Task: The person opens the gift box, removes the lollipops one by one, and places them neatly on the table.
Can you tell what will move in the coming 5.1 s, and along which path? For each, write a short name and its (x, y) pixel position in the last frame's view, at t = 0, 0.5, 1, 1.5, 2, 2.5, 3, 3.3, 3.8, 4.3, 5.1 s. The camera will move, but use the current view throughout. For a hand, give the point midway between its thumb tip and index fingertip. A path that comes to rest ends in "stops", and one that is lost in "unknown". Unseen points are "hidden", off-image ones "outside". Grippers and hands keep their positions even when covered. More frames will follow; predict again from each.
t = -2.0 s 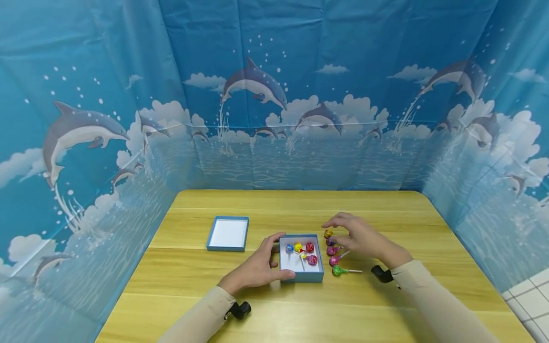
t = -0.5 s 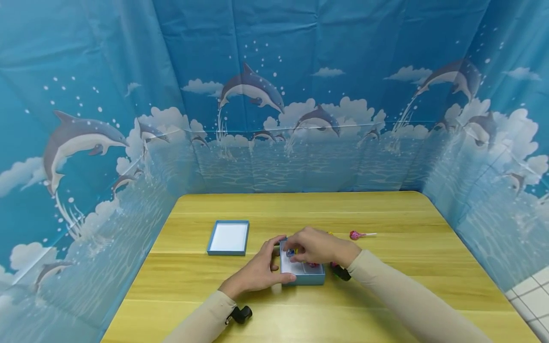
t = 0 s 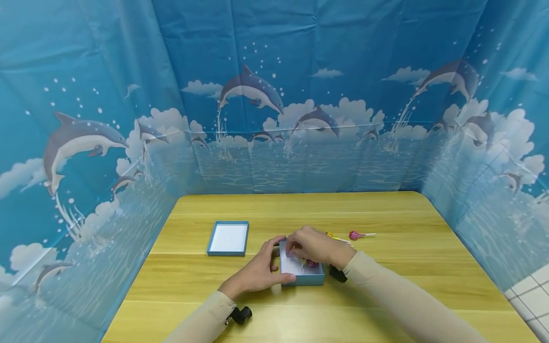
blue lollipop: (291, 254) (291, 257) (291, 255) (292, 252) (298, 246) (308, 241) (319, 239) (326, 238) (342, 237) (355, 237) (358, 244)
right hand: (296, 253) (299, 252) (299, 249) (302, 247) (313, 246) (324, 244) (335, 243) (344, 242) (360, 240) (372, 241) (372, 246)

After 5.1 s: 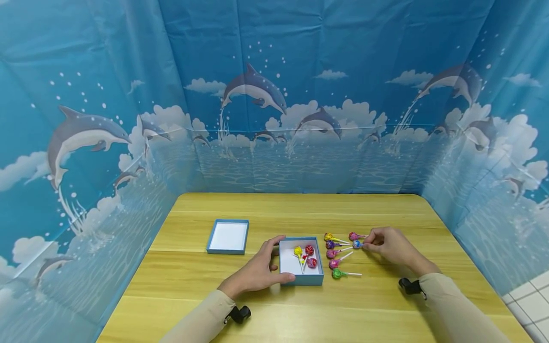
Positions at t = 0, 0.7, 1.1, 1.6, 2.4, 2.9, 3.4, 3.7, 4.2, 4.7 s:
yellow lollipop: (298, 251) (298, 251) (298, 251) (298, 251) (298, 251) (298, 251) (298, 251) (292, 256) (288, 261) (288, 263)
right hand: (372, 248) (371, 246) (371, 245) (369, 242) (340, 239) (316, 246) (300, 255) (298, 260) (296, 264) (295, 266)

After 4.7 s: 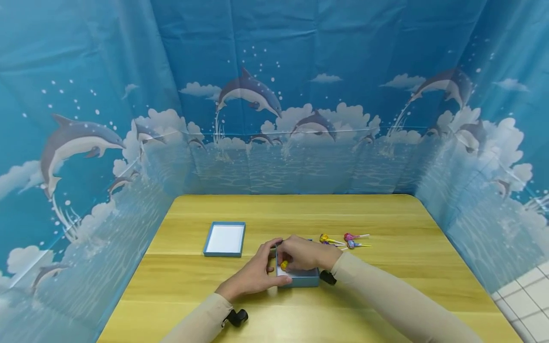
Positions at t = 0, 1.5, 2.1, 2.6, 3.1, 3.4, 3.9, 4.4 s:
yellow lollipop: (284, 265) (296, 248) (316, 247) (328, 246) (343, 244) (350, 244) (357, 246) (356, 251)
right hand: (291, 267) (303, 250) (320, 250) (334, 247) (349, 246) (357, 244) (364, 246) (362, 252)

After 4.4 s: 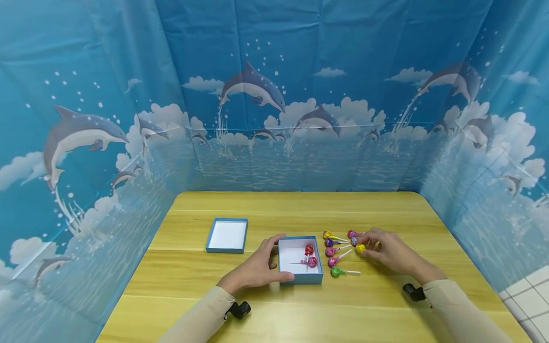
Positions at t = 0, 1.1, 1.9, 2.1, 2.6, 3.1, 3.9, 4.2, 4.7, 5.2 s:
right hand: (367, 249) (364, 250) (356, 244) (348, 245) (322, 251) (314, 263) (313, 257) (314, 253) (326, 250) (336, 253)

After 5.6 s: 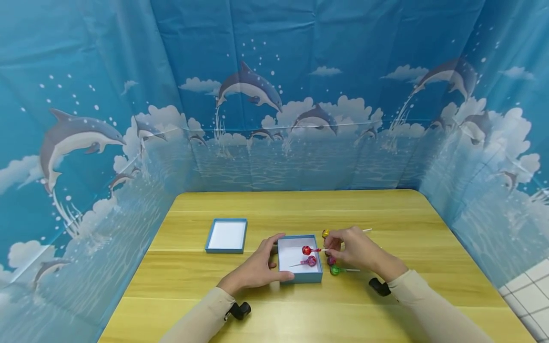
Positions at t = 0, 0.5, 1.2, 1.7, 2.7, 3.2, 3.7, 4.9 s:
red lollipop: (306, 251) (309, 247) (335, 250) (353, 251) (360, 256) (360, 256) (360, 257) hidden
right hand: (335, 252) (337, 249) (361, 247) (379, 251) (386, 257) (386, 257) (389, 254) (329, 252)

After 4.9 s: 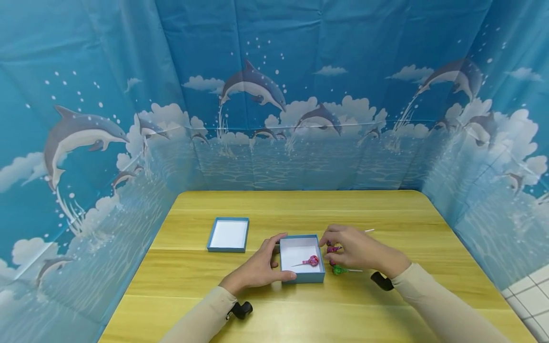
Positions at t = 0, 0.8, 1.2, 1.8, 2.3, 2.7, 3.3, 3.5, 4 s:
pink lollipop: (314, 260) (314, 260) (314, 260) (312, 261) (310, 263) (303, 262) (301, 255) (303, 251) (310, 247)
right hand: (331, 252) (309, 262) (306, 266) (304, 264) (302, 258) (307, 257) (310, 255) (313, 251) (326, 249)

